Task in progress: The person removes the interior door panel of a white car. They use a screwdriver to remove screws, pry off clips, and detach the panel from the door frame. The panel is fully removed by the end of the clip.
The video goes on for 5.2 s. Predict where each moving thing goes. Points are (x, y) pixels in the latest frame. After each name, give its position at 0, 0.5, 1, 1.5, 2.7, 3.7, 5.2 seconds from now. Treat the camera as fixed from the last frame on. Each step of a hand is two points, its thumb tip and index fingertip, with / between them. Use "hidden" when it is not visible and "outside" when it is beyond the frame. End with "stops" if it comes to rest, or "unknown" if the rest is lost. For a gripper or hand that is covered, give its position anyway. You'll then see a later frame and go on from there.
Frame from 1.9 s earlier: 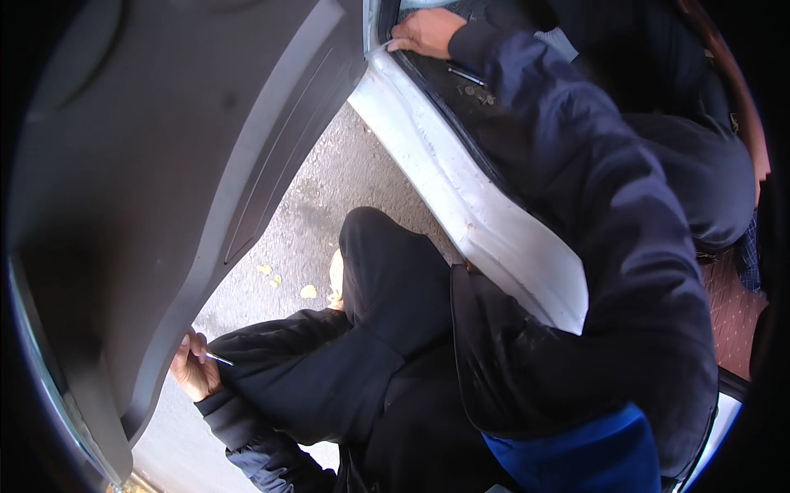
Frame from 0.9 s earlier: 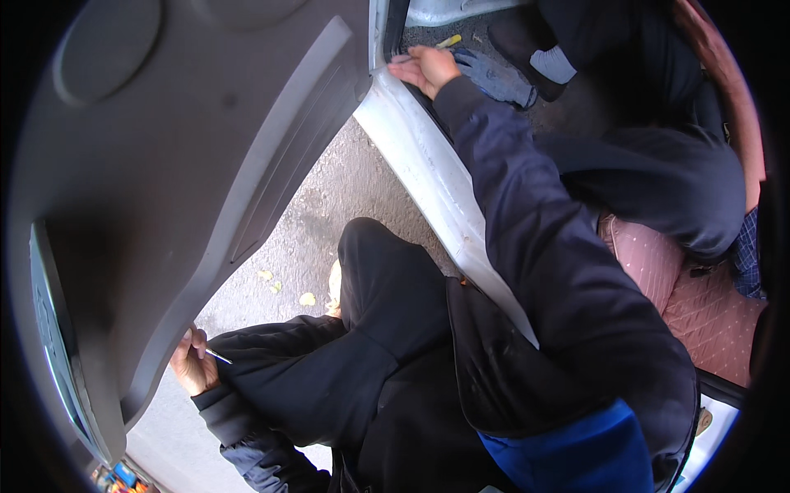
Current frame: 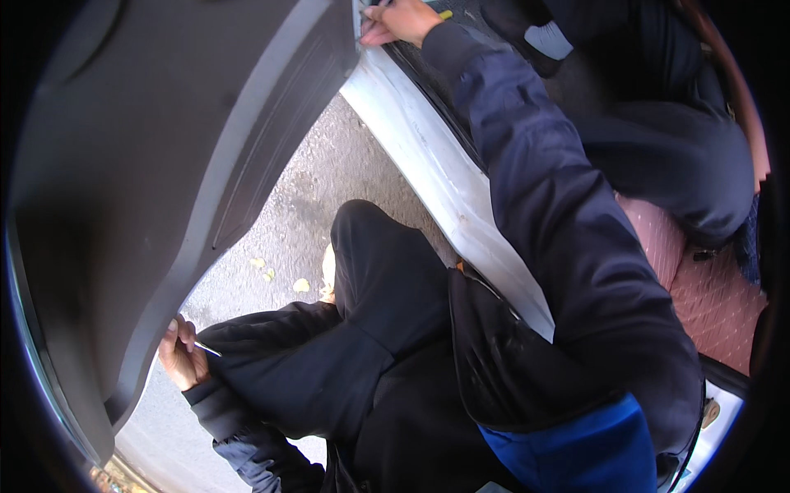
white car door with grey interior panel: (142, 148) (131, 152) (129, 143) (129, 156) (120, 199) (122, 198) (114, 142)
metal forked trim pry tool: (377, 12) (397, 9) (368, 15) (449, 5) (311, 200) (315, 191) (448, 114)
left hand: (169, 322)/(168, 317) (168, 313)/(167, 312) (168, 322)/(167, 317) (171, 311)/(170, 311) (168, 329)/(169, 324) (170, 345)/(167, 338) (175, 302)/(175, 306)
right hand: (364, 11)/(364, 27) (373, 13)/(370, 29) (354, 16)/(359, 32) outside (319, 199)/(313, 195) (312, 185)/(314, 182) (418, 133)/(427, 117)

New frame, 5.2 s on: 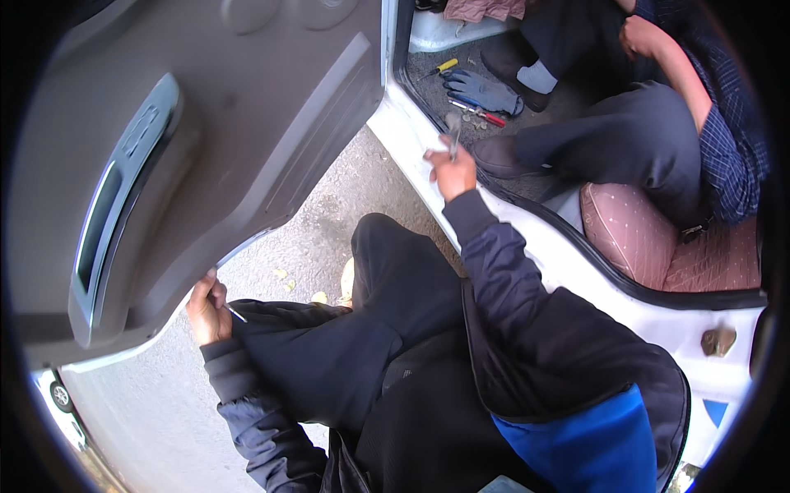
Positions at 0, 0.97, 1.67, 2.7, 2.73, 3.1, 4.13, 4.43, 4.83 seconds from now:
white car door with grey interior panel: (185, 123) (128, 146) (78, 97) (38, 136) (39, 132) (40, 133) hidden hidden hidden
black-handled screwdriver: (228, 308) (191, 335) (127, 349) (57, 384) (57, 384) hidden hidden hidden hidden
metal forked trim pry tool: (454, 138) (419, 192) (412, 182) hidden hidden hidden hidden hidden hidden
left hand: (209, 272)/(208, 276) (189, 326)/(169, 304) (124, 339)/(102, 318) (49, 360)/(34, 340) unknown
right hand: (430, 152)/(438, 142) (403, 210)/(401, 209) (408, 191)/(394, 206) unknown

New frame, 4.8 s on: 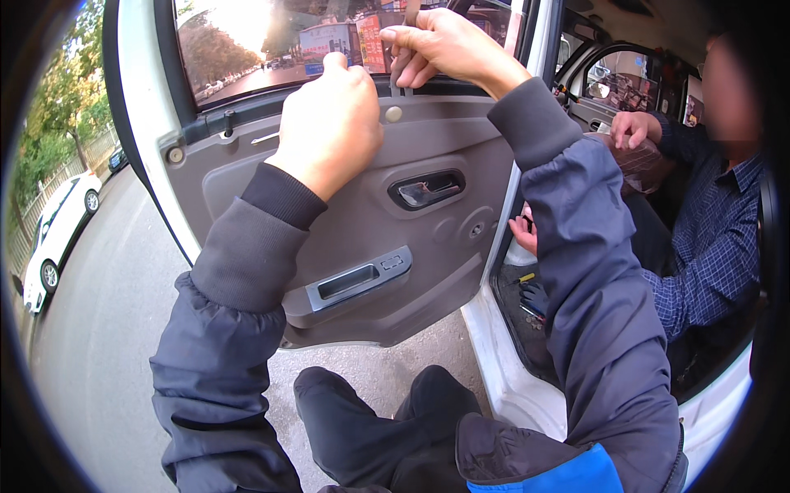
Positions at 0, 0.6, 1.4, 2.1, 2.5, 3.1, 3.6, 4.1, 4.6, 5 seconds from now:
white car door with grey interior panel: (348, 210) (355, 206) (379, 176) (325, 196) (321, 191) (310, 195) (324, 189) (333, 187) (344, 203) (333, 199)
black-handled screwdriver: (267, 138) (263, 143) (188, 174) (165, 290) (172, 295) (166, 295) (173, 294) (183, 292) (179, 273) (180, 268)
metal forked trim pry tool: (406, 43) (428, 47) (540, 71) (525, 78) (576, 116) (557, 133) (542, 126) (534, 127) (537, 112) (537, 112)
left hand: (367, 126)/(350, 92) (368, 128)/(354, 100) (226, 145)/(219, 109) (143, 258)/(155, 255) (152, 256)/(160, 255) (145, 259)/(156, 258) (157, 257)/(166, 254) (164, 256)/(170, 246) (186, 252)/(181, 234) (197, 251)/(186, 233)
right hand: (384, 33)/(394, 52) (455, 5)/(448, 16) (545, 51)/(535, 66) (538, 49)/(529, 71) (580, 105)/(567, 106) (562, 123)/(548, 122) (553, 117)/(545, 121) (548, 161)/(539, 158) (466, 233)/(463, 231) (399, 259)/(394, 229)

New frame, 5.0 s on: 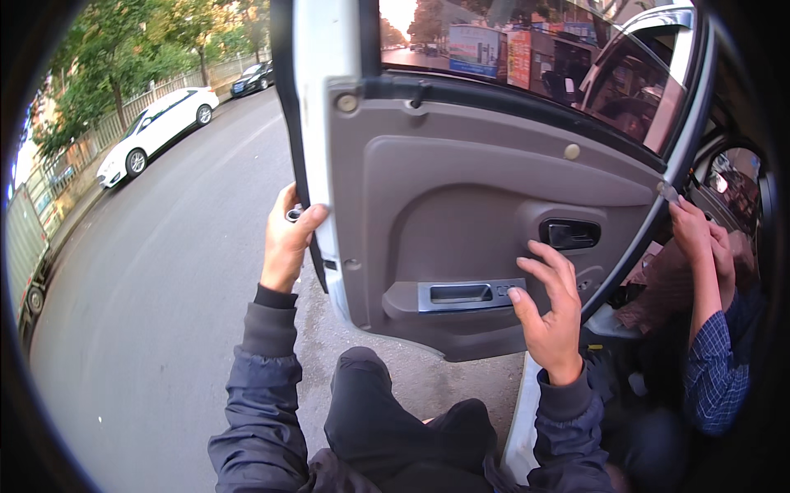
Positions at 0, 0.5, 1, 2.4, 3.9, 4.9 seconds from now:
white car door with grey interior panel: (475, 210) (474, 213) (475, 211) (464, 197) (489, 209) (474, 205)
black-handled screwdriver: (295, 214) (296, 212) (295, 215) (342, 357) (378, 377) (382, 373)
left hand: (322, 207)/(311, 183) (322, 202)/(313, 182) (317, 208)/(310, 187) (347, 332)/(342, 318) (369, 337)/(377, 335) (373, 334)/(383, 333)
right hand: (518, 293)/(526, 263) (622, 392)/(639, 351) (600, 384)/(614, 367) (493, 379)/(496, 383) (457, 386)/(465, 393) (510, 365)/(515, 366)

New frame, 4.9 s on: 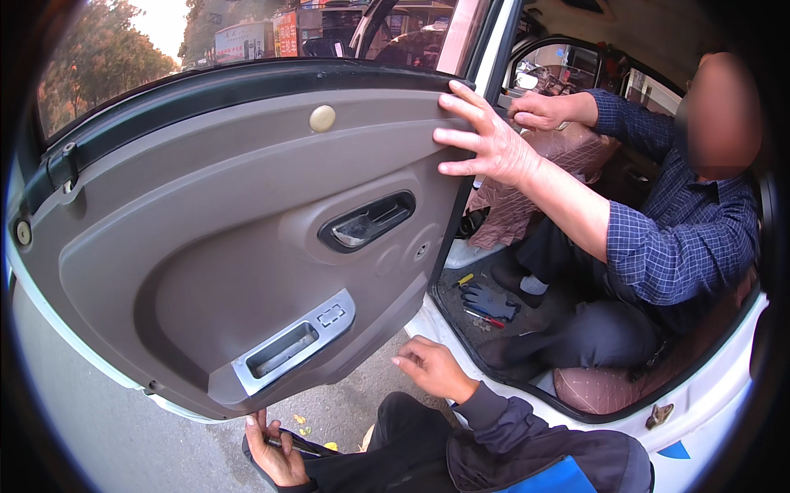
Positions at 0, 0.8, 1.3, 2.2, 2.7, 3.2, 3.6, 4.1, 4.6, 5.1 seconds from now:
white car door with grey interior panel: (259, 222) (251, 223) (252, 222) (253, 223) (253, 223) (254, 222) (254, 223) (251, 224) (240, 222) (239, 271)
right hand: (396, 363)/(402, 358) (411, 337)/(417, 327) (421, 331)/(427, 321) (421, 337)/(425, 328) (420, 339)/(425, 330) (419, 340)/(424, 330) (424, 331)/(429, 321) (476, 138)/(466, 138) (473, 128)/(466, 133) (478, 284)/(471, 283)

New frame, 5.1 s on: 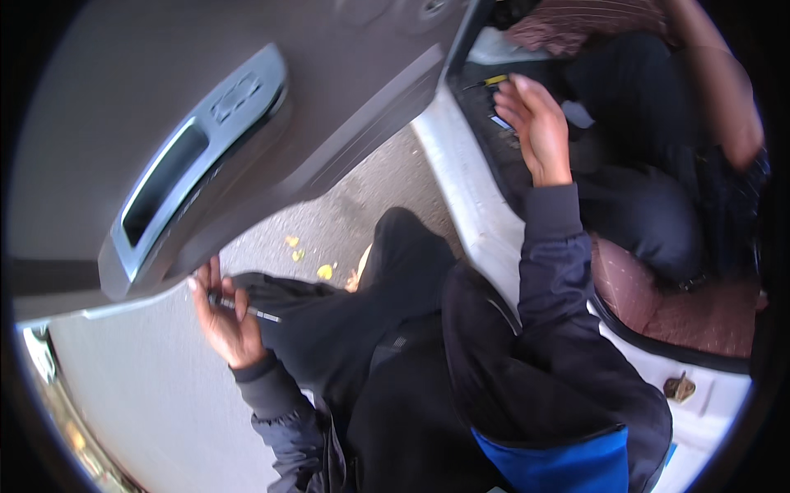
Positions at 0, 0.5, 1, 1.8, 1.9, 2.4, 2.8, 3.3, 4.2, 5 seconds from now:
white car door with grey interior panel: (173, 86) (199, 195) (199, 195) outside (173, 6) (170, 19) (169, 22) (182, 15) (162, 22) (170, 25)
black-handled screwdriver: (237, 306) (226, 346) (255, 342) (243, 310) (230, 309) (228, 304) (231, 306) (227, 310) (220, 307) (125, 329)
left hand: (188, 279)/(202, 256) (181, 327)/(192, 304) (206, 321)/(216, 300) (193, 279)/(205, 258) (187, 278)/(205, 262) (189, 276)/(200, 262) (189, 278)/(201, 263) (189, 284)/(196, 268) (188, 278)/(201, 274) (122, 305)/(87, 292)
right hand: (522, 84)/(510, 80) (415, 209)/(411, 207) (362, 248)/(365, 241) (419, 211)/(420, 199) (423, 207)/(422, 195) (524, 44)/(525, 17) (514, 65)/(515, 37) unknown

